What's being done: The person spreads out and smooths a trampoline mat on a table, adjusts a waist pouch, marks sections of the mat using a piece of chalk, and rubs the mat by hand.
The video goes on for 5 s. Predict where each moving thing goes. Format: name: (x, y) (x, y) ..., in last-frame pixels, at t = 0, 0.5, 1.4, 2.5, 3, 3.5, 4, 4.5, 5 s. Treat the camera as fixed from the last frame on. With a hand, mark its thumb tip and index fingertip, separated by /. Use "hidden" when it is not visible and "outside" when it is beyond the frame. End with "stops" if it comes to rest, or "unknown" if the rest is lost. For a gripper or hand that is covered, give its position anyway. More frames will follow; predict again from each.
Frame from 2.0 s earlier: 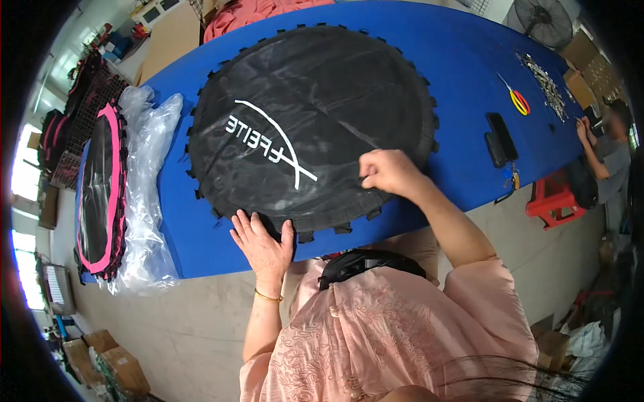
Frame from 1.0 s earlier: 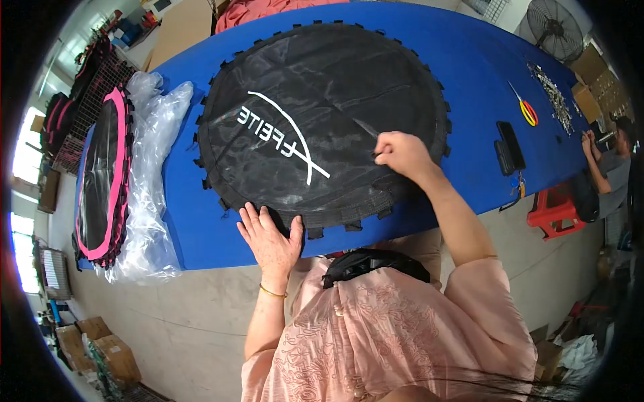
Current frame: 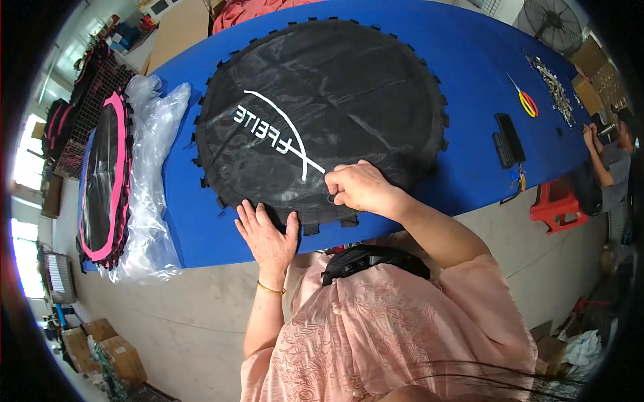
small black elastic loop: (331, 198) (366, 158) (350, 189) (355, 174) (366, 181) (359, 163) (371, 172) (338, 170) (376, 179)
right hand: (342, 199)/(343, 188) (372, 161)/(374, 151) (357, 193)/(357, 182) (360, 175)/(361, 163) (371, 186)/(371, 175) (361, 169)/(361, 159) (375, 174)/(376, 164) (344, 173)/(345, 164) (380, 180)/(382, 173)

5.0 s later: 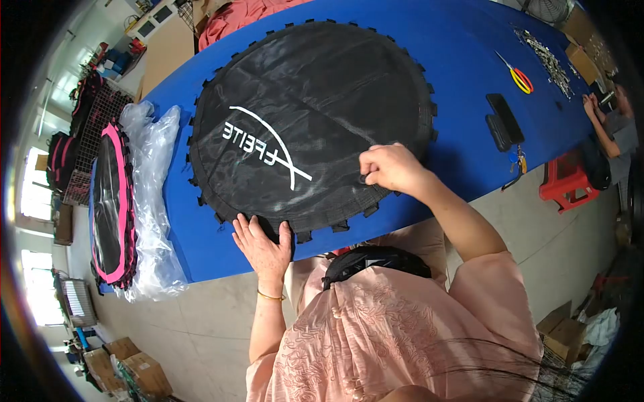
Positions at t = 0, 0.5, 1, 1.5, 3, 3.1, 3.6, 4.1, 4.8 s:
small black elastic loop: (363, 180) (333, 202) (356, 191) (346, 191) (266, 194) (280, 193) (359, 183) (370, 176) (363, 180)
right hand: (367, 181)/(368, 173) (340, 205)/(333, 197) (413, 144)/(419, 127) (415, 140)/(418, 124) (415, 141)/(417, 123) (415, 141)/(417, 123) (394, 144)/(409, 122) stops

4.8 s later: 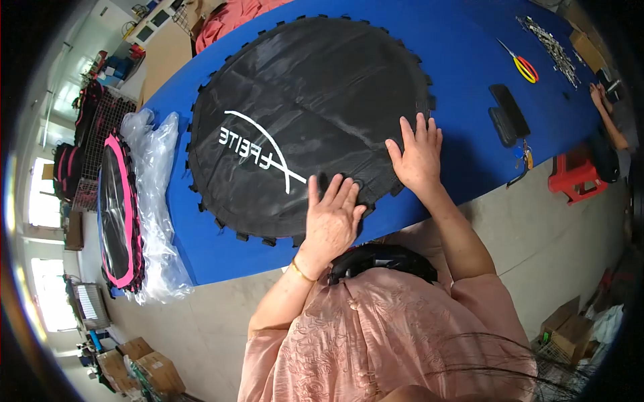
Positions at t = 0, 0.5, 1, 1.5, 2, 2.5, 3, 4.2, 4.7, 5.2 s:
small black elastic loop: (357, 183) (379, 166) (292, 190) (332, 179) (342, 184) (351, 188) (347, 186) (321, 184) hidden hidden
left hand: (363, 207)/(355, 186) (383, 189)/(374, 168) (299, 208)/(291, 191) (339, 202)/(328, 182) (286, 221)/(275, 205) (355, 213)/(347, 191) (355, 212)/(346, 189) (329, 203)/(321, 185) (346, 190)/(338, 172) (322, 220)/(312, 200)

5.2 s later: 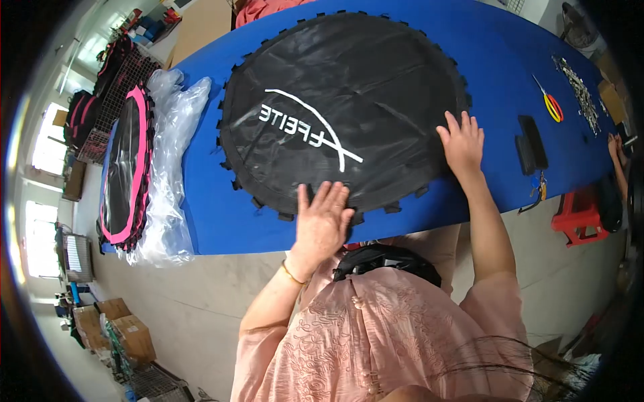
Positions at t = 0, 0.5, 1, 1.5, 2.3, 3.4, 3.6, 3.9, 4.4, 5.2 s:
small black elastic loop: hidden hidden (366, 170) hidden hidden (254, 152) (256, 153) (252, 149) (283, 176) (326, 179)
left hand: (349, 209)/(343, 187) (338, 187)/(331, 167) (364, 191)/(358, 169) (339, 207)/(327, 184) (323, 159)/(311, 142) (262, 165)/(252, 153) (262, 163)/(253, 152) (258, 159)/(249, 149) (288, 193)/(278, 176) (336, 203)/(325, 181)

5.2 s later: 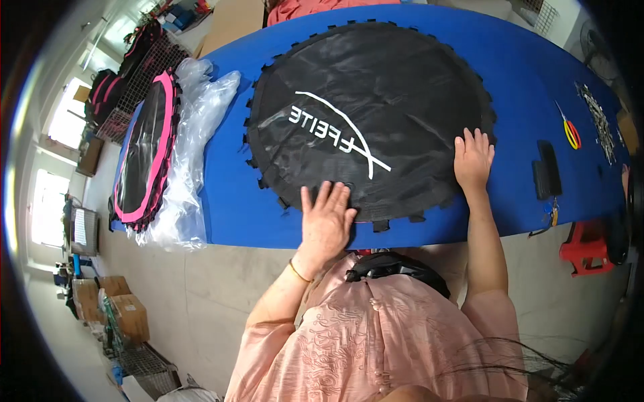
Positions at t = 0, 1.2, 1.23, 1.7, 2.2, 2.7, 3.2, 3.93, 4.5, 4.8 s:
small black elastic loop: (347, 186) (388, 181) (388, 181) (388, 181) (388, 181) (388, 181) (388, 181) (410, 180) hidden hidden
left hand: (355, 211)/(347, 188) (272, 220)/(272, 216) (265, 228)/(266, 224) (284, 232)/(287, 230) (290, 209)/(296, 206) (294, 201)/(299, 199) (296, 216)/(302, 214) (288, 221)/(289, 211) (327, 211)/(314, 192) (327, 211)/(315, 191)
right hand: (458, 140)/(467, 129) (458, 139)/(467, 129) (458, 139)/(467, 129) (458, 140)/(468, 129) (457, 141)/(468, 130) (457, 141)/(467, 130) (454, 142)/(468, 130) (415, 191)/(414, 183) (383, 132)/(383, 126) (369, 138)/(369, 129)

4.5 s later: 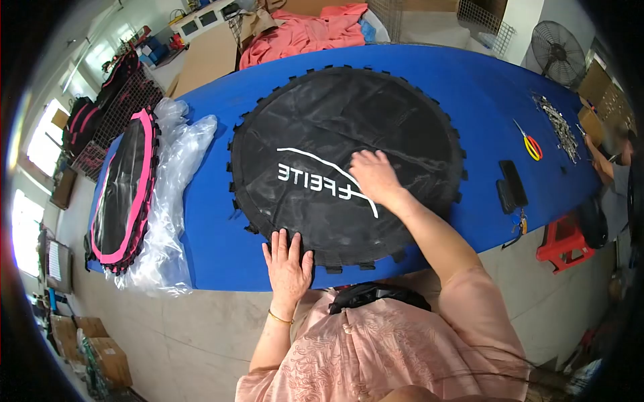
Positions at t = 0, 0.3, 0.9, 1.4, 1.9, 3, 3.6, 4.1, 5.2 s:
left hand: (310, 253)/(296, 235) (309, 252)/(296, 235) (307, 254)/(296, 234) (307, 253)/(295, 235) (308, 253)/(293, 235) (308, 253)/(282, 237) (308, 251)/(274, 229) (296, 242)/(271, 228) (296, 241)/(272, 228)
right hand: (356, 175)/(355, 169) (343, 182)/(342, 173) (348, 161)/(353, 150) (371, 157)/(371, 153) (302, 214)/(297, 202) (315, 233)/(287, 227) (336, 242)/(311, 239) (291, 213)/(268, 206) (300, 203)/(278, 195)

